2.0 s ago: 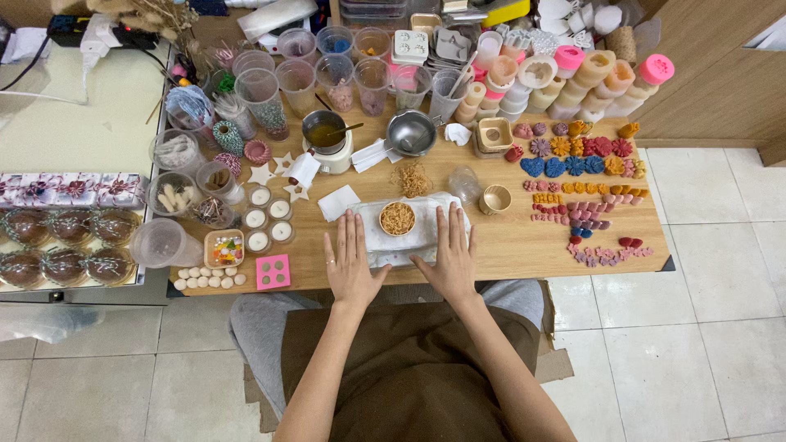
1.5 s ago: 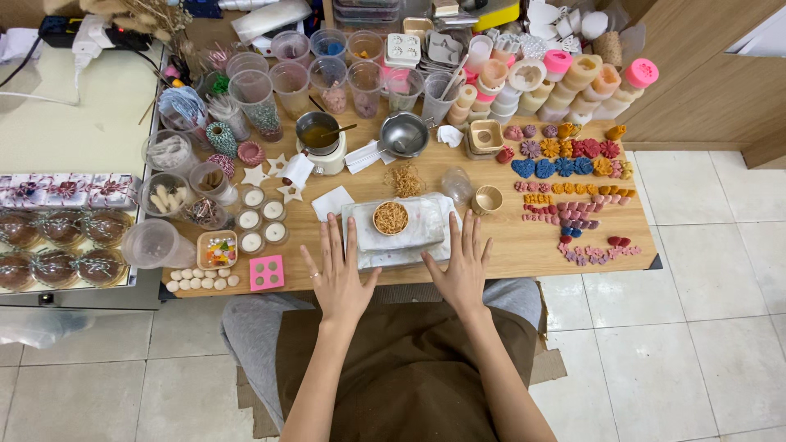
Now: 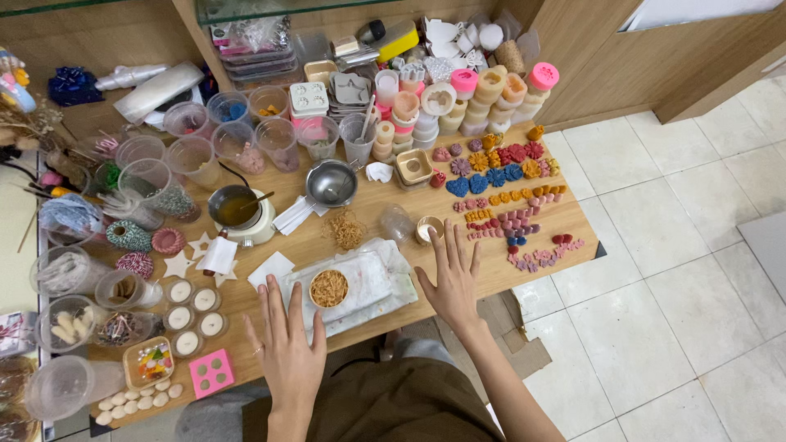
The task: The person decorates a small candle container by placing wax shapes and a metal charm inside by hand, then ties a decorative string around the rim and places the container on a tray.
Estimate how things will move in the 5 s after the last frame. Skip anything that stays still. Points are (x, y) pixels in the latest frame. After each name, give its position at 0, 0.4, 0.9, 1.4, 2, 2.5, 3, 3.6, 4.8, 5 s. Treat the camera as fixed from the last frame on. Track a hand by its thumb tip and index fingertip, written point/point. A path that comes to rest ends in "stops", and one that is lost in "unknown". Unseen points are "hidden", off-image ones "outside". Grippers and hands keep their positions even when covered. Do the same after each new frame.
small yellow wax figure with blue-grey top: (497, 139) (497, 139) (497, 139) (497, 139) (494, 119) (491, 212) (318, 267) (287, 283) (298, 287) (297, 285)
small paper cup of shredded filler: (328, 289) (328, 289) (328, 289) (328, 289) (328, 289) (328, 289) (328, 289) (306, 287) stops
left hand: (318, 315)/(296, 286) (375, 318)/(368, 317) (398, 296)/(388, 302) (393, 327)/(381, 328) (388, 331)/(376, 328) (363, 323)/(348, 310) (327, 322)/(270, 272) (313, 306)/(264, 271) (316, 309)/(273, 273) (317, 307)/(271, 272)
right hand: (416, 269)/(436, 228) (446, 250)/(461, 225) (472, 174)/(475, 164) (493, 146)/(489, 131) (493, 138)/(490, 127) (490, 228)/(496, 215) (333, 286)/(331, 263) (301, 297)/(296, 274) stops

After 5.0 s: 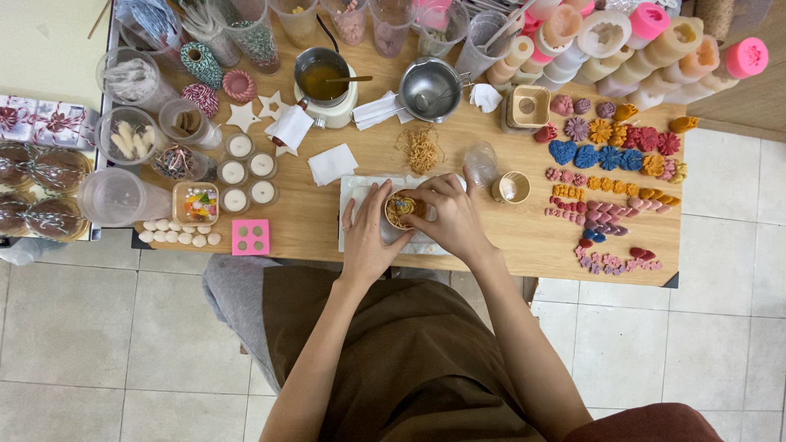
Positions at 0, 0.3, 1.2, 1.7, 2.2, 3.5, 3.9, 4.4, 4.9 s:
round brown charm: (527, 106) (527, 106) (527, 106) hidden hidden (415, 212) stops
left hand: (414, 233)/(387, 183) (411, 234)/(388, 186) (426, 256)/(395, 200) (417, 251)/(392, 203) (410, 246)/(392, 197) (410, 226)/(378, 166) (408, 225)/(386, 163) stops
right hand: (406, 222)/(405, 196) (408, 221)/(409, 186) (563, 122)/(572, 109) (526, 116)/(541, 110) (515, 122)/(544, 102) (429, 209)/(426, 201) (426, 210)/(422, 196) (423, 210)/(424, 200) (426, 209)/(432, 193)

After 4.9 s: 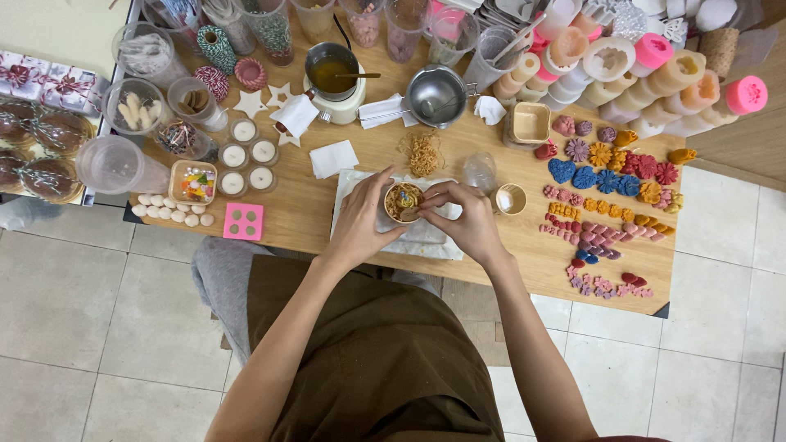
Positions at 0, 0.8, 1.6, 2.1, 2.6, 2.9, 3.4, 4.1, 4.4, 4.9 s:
round brown charm: (410, 214) (427, 220) stops
small paper cup of shredded filler: (404, 203) (404, 203) (405, 203) (427, 206) stops
left hand: (405, 232)/(389, 166) (406, 234)/(390, 169) (409, 233)/(384, 169) (324, 211)/(297, 190) (207, 212)/(203, 206) (202, 213)/(194, 210) (150, 111)/(128, 105) (111, 108)/(109, 110) (125, 113)/(115, 95) (136, 102)/(125, 106)
right hand: (423, 212)/(430, 196) (422, 210)/(427, 191) (415, 225)/(424, 184) (455, 208)/(459, 185) (481, 201)/(483, 192) (476, 196)/(478, 190) (380, 226)/(376, 215) (384, 225)/(379, 215) (387, 228)/(382, 217) (394, 227)/(390, 217)

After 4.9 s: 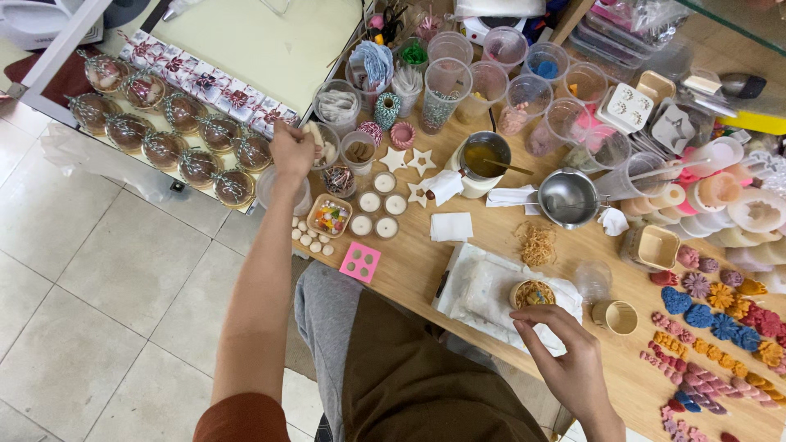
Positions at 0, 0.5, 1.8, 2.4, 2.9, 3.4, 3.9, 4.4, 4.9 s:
cream fluffy bunny-tail sprig: hidden (318, 146) (490, 252) (543, 317) (564, 345) (502, 351) (471, 354) (498, 392) (582, 381)
cream fluffy bunny-tail sprig: hidden hidden (578, 310) (693, 397) (629, 354) (596, 351) (592, 346) stops
left hand: (308, 135)/(298, 135) (304, 141)/(310, 141) (477, 238)/(481, 239) (520, 312)/(534, 293) (535, 330)/(540, 309) (494, 311)/(492, 295) (458, 342)/(448, 353) (488, 386)/(488, 382) (562, 364)/(567, 368)
right hand: (522, 327)/(519, 315) (517, 328)/(514, 316) (551, 319)/(564, 310) (648, 374)/(639, 344) (607, 355)/(612, 354) (565, 352)/(577, 344) (577, 383)/(592, 379) (549, 409)/(562, 393) (582, 393)/(586, 377)

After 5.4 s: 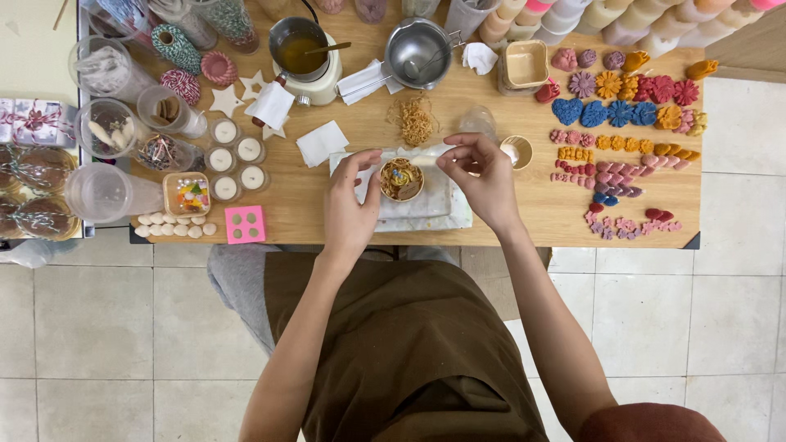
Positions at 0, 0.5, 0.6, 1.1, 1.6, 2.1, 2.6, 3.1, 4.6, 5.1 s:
cream fluffy bunny-tail sprig: (422, 160) (412, 161) stops
cream fluffy bunny-tail sprig: (431, 185) hidden hidden hidden hidden hidden (448, 178) (449, 192) (390, 175) (388, 175)
left hand: (378, 174)/(376, 153) (406, 202)/(395, 149) (406, 200)/(396, 150) (408, 200)/(398, 157) (407, 203)/(398, 158) (403, 206)/(391, 153) (395, 216)/(378, 157) (419, 219)/(394, 179) (390, 186)/(385, 173) (391, 181)/(389, 162)
right hand: (442, 162)/(447, 142) (429, 164)/(431, 143) (428, 166)/(428, 145) (428, 175)/(420, 163) (431, 179)/(422, 170) (441, 179)/(440, 160) (454, 187)/(459, 175) (458, 209)/(458, 194) (435, 175)/(427, 154) (429, 172)/(418, 158)

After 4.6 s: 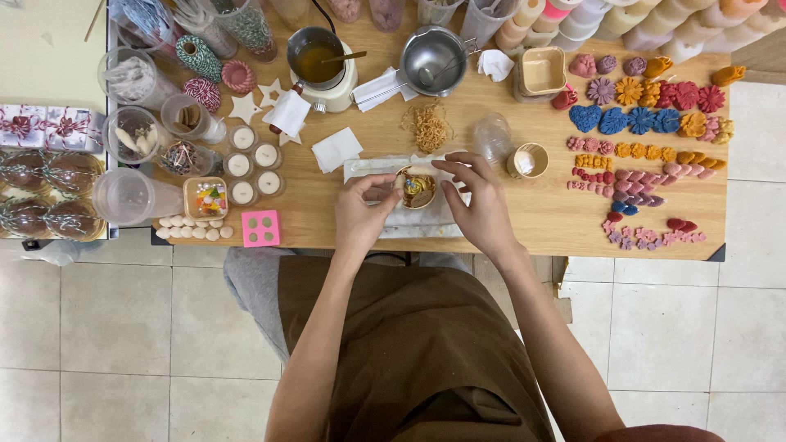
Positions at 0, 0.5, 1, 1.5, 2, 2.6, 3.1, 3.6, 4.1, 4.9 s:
clear plastic dome lid: (493, 135) (493, 135) (493, 135) (493, 135) (493, 135) (493, 135) (493, 135) (493, 135) (487, 142) (447, 191)
left hand: (400, 193)/(395, 181) (401, 189)/(399, 170) (402, 203)/(405, 170) (402, 205)/(407, 170) (402, 207)/(410, 165) (404, 206)/(413, 176) (406, 207)/(414, 175) (405, 212)/(413, 179) stops
right hand: (444, 184)/(436, 163) (438, 180)/(427, 166) (434, 181)/(428, 167) (436, 183)/(432, 174) (436, 185)/(433, 176) (436, 183)/(432, 174) (450, 180)/(441, 165) (487, 119)/(509, 100) (483, 120)/(509, 100) (446, 208)/(469, 164)

